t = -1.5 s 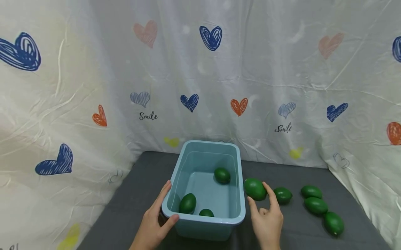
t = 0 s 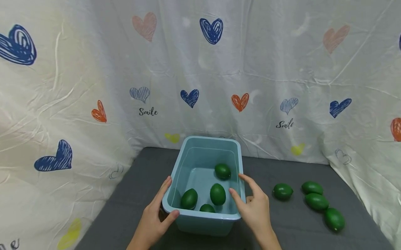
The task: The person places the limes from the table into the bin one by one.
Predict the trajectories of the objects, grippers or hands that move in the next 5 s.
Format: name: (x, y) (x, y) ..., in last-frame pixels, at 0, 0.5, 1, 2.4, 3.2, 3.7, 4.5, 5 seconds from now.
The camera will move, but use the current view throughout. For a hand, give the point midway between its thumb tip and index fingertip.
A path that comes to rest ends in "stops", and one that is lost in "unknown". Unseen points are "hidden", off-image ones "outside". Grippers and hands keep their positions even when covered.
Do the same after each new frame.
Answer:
right hand: (221, 180) (222, 180) (233, 179) (302, 194) (318, 209) (319, 214) (323, 216) (324, 216)

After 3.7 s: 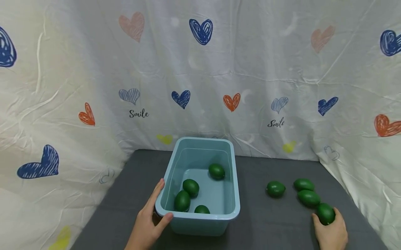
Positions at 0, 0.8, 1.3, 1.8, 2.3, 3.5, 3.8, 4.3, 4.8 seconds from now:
green lime: (325, 213) (326, 215) (328, 214) (329, 213) (324, 210) (281, 193) (264, 193) (255, 187) (249, 184)
right hand: (310, 210) (314, 212) (315, 211) (316, 211) (313, 210) (268, 189) (250, 189) (241, 184) (235, 180)

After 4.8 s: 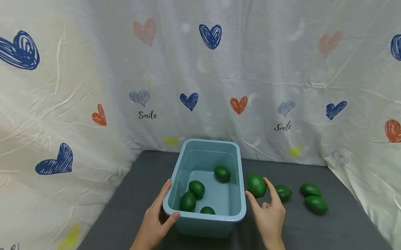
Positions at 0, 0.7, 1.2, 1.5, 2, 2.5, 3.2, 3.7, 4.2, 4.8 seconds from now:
green lime: (256, 185) (240, 183) (233, 185) (193, 176) stops
right hand: (241, 182) (226, 181) (223, 181) (226, 184) (244, 188) (267, 188) (271, 197) (270, 194) (269, 190) (272, 194)

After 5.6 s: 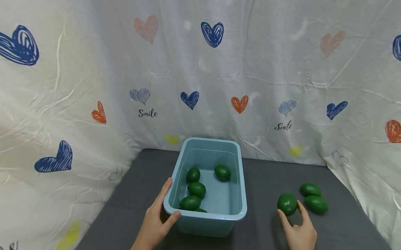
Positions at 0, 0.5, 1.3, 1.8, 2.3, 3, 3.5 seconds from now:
green lime: (287, 204) (282, 197) (274, 184) (269, 180) (255, 180) (244, 179) (242, 179)
right hand: (274, 203) (269, 195) (260, 182) (255, 178) (242, 178) (232, 179) (230, 178)

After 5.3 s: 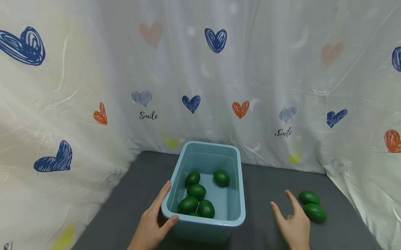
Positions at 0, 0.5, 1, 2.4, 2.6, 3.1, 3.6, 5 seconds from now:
green lime: (315, 212) (315, 212) (315, 212) (316, 208) (315, 208) (316, 210) (320, 216) (284, 192)
right hand: (264, 191) (292, 202) (300, 206) (302, 204) (301, 203) (301, 204) (304, 209) (266, 185)

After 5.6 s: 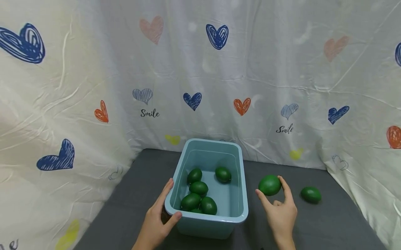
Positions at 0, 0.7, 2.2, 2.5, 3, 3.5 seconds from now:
green lime: (269, 185) (258, 185) (217, 213) stops
right hand: (253, 180) (241, 181) (248, 189) (272, 194) (291, 190) (293, 189)

